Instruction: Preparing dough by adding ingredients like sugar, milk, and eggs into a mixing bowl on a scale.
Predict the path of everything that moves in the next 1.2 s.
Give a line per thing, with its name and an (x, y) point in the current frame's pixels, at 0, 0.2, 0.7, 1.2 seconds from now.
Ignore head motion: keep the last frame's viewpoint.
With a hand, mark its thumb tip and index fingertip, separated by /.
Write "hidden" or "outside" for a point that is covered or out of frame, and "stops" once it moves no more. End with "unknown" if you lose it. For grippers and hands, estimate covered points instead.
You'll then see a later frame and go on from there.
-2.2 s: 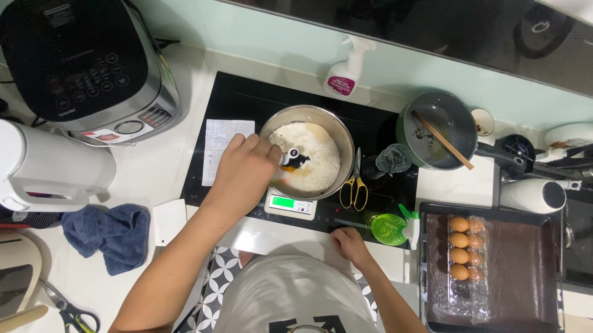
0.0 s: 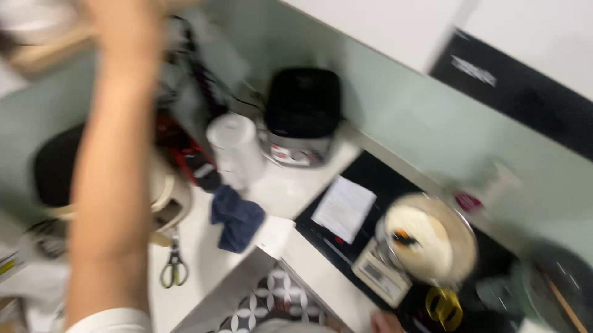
left hand: (218, 20)/(213, 5) (296, 67)/(296, 57) (325, 130)/(325, 125) (272, 206)/(270, 204)
right hand: (373, 316)/(377, 331) (366, 316)/(366, 332) (398, 316)/(395, 308) (443, 271)/(424, 265)

